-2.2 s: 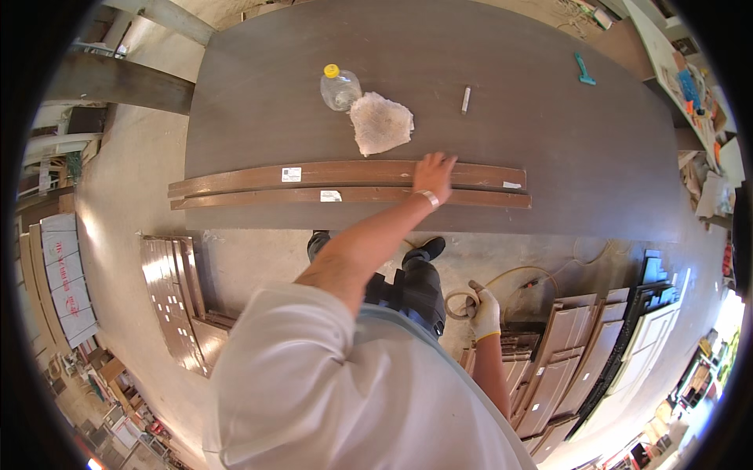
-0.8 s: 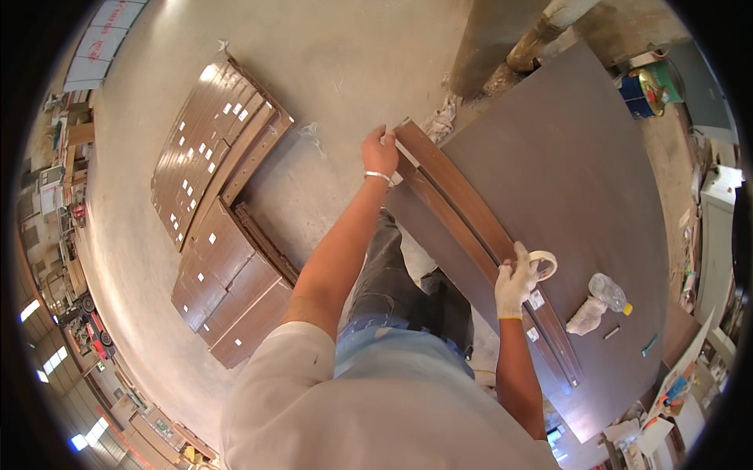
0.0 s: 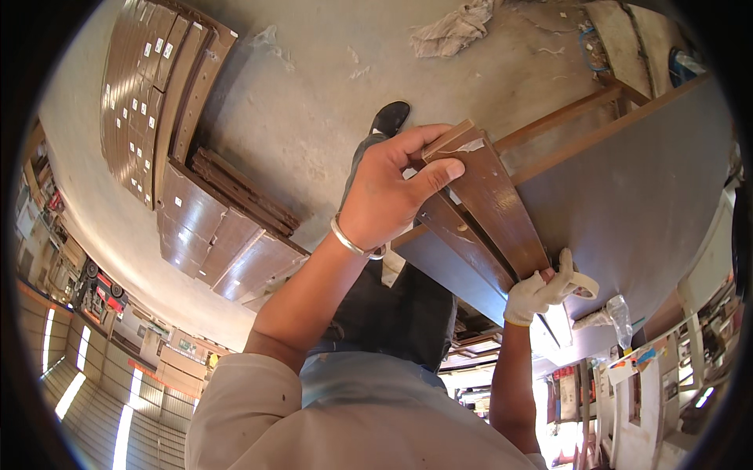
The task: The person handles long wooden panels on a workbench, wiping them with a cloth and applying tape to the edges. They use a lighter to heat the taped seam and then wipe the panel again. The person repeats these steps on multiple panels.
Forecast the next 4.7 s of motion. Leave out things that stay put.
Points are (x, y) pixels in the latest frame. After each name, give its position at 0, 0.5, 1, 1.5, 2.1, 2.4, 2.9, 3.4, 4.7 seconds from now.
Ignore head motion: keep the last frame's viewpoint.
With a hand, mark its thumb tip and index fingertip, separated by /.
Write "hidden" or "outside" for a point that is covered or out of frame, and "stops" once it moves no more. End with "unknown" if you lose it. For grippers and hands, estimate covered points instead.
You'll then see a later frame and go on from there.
wider long brown wooden panel: (521, 241) (521, 242) (519, 241) (522, 242) (519, 247) (547, 296) (547, 296) (547, 296) (505, 219)
roll of masking tape: (581, 286) (582, 285) (582, 286) (582, 285) (568, 265) (567, 250) (575, 242) (572, 242) (564, 270)
left hand: (459, 162)/(457, 135) (449, 156)/(447, 124) (450, 162)/(431, 140) (450, 159)/(433, 136) (373, 162)/(368, 126) (305, 276)/(309, 261) (298, 275)/(298, 262) (282, 278)/(286, 264) (395, 124)/(391, 109)
right hand: (547, 269)/(567, 249) (545, 272)/(567, 248) (554, 269)/(567, 247) (552, 269)/(566, 247) (522, 243)/(555, 233) (523, 231)/(557, 225) (534, 223)/(561, 224) (536, 219)/(563, 219) (531, 226)/(557, 220)

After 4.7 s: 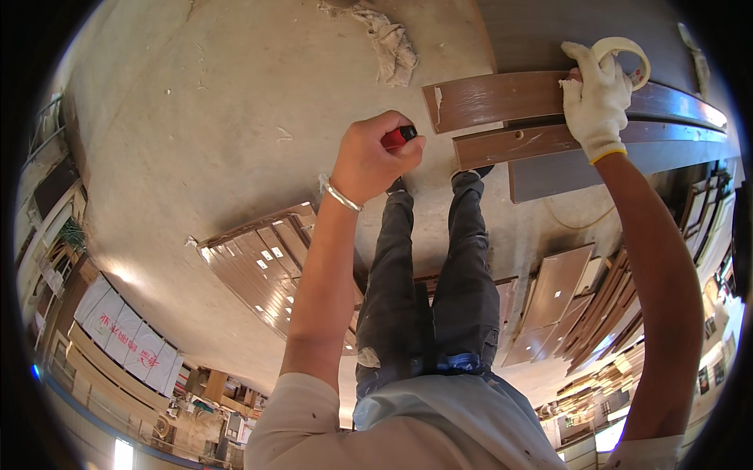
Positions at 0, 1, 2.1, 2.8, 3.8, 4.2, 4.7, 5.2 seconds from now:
red and black lighter: (398, 137) (434, 128) (427, 130) (422, 131) (421, 129) (423, 132) (422, 121) (425, 130)
left hand: (417, 141)/(407, 137) (449, 135)/(444, 126) (444, 138)/(435, 131) (438, 137)/(433, 129) (437, 138)/(431, 129) (438, 138)/(431, 132) (435, 127)/(427, 121) (439, 137)/(431, 129)
right hand: (568, 74)/(566, 46) (586, 76)/(575, 45) (581, 77)/(573, 48) stops

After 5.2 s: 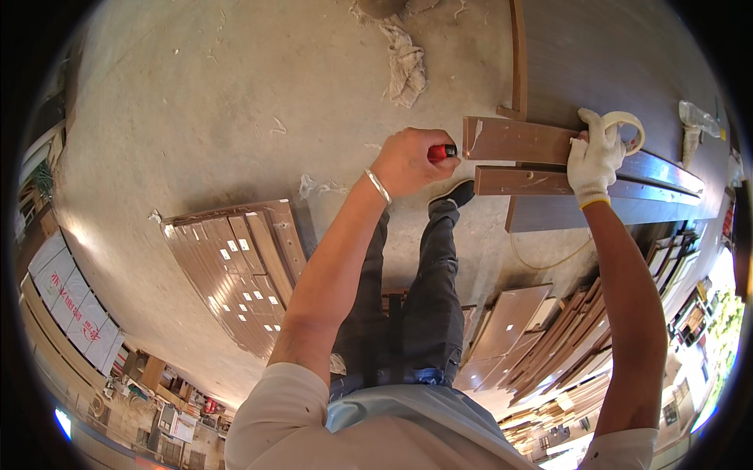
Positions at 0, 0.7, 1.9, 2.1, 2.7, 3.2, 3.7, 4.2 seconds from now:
red and black lighter: (441, 153) (440, 158) (441, 159) (438, 155) (414, 148) (444, 145) (440, 133) (444, 143)
left hand: (453, 162)/(446, 153) (455, 167)/(446, 159) (452, 169)/(445, 159) (450, 164)/(444, 155) (446, 152)/(439, 145) (458, 148)/(470, 112) (458, 136)/(471, 115) (458, 139)/(472, 118)

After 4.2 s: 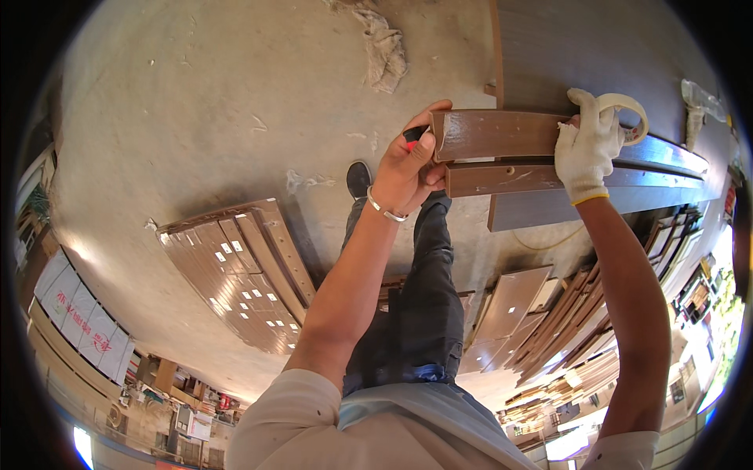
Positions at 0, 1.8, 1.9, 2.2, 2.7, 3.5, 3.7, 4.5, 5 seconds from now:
left hand: (426, 135)/(445, 106) (440, 150)/(437, 107) (441, 153)/(437, 107) (443, 156)/(437, 109) (435, 127)/(433, 112) (435, 134)/(431, 112) (433, 136)/(431, 107) (431, 144)/(437, 105) (442, 143)/(450, 111)

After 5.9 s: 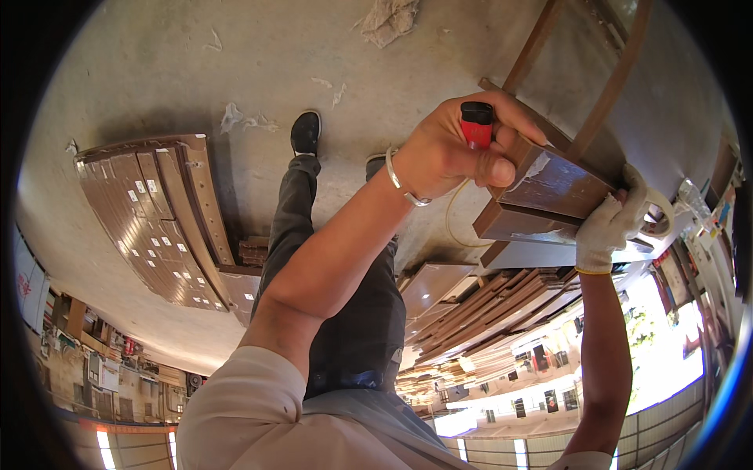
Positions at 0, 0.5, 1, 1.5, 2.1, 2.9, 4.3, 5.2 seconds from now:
red and black lighter: (476, 126) (476, 115) (476, 113) (461, 134) (465, 115) (460, 137) (467, 111) (487, 137)
left hand: (516, 178)/(537, 137) (510, 179)/(532, 133) (519, 167)/(529, 135) (497, 196)/(524, 122) (489, 188)/(500, 122) (466, 218)/(504, 121) (497, 136)/(516, 133) (503, 157)/(542, 142)

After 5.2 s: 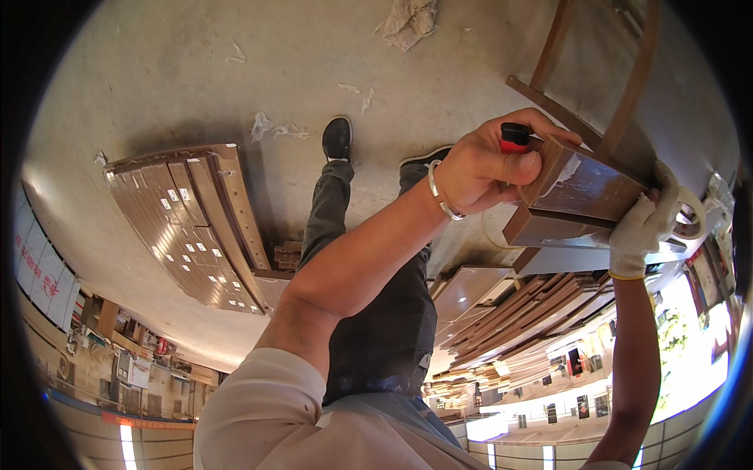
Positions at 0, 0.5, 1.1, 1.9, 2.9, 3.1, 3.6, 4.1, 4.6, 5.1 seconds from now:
roll of masking tape: (685, 217) (684, 212) (686, 214) (688, 214) (685, 212) (683, 212) (679, 211) (678, 210) (673, 205) (671, 204)
red and black lighter: (514, 139) (496, 168) (493, 172) (498, 146) (487, 140) (483, 142) (478, 145) (477, 139) (472, 139) (468, 135)
left hand: (530, 159)/(570, 141) (532, 188)/(552, 162) (528, 200)/(548, 178) (542, 181)/(536, 180) (531, 162)/(503, 166) (525, 158)/(495, 164) (520, 157)/(494, 162) (521, 160)/(491, 160) (518, 155)/(483, 163) (515, 155)/(478, 157)
right hand: (648, 197)/(660, 161) (650, 194)/(660, 160) (654, 196)/(663, 160) (659, 193)/(665, 161) (639, 188)/(653, 157) (637, 187)/(651, 157) (636, 181)/(650, 156) (632, 186)/(647, 155) (629, 178)/(646, 152) (628, 179)/(647, 151)

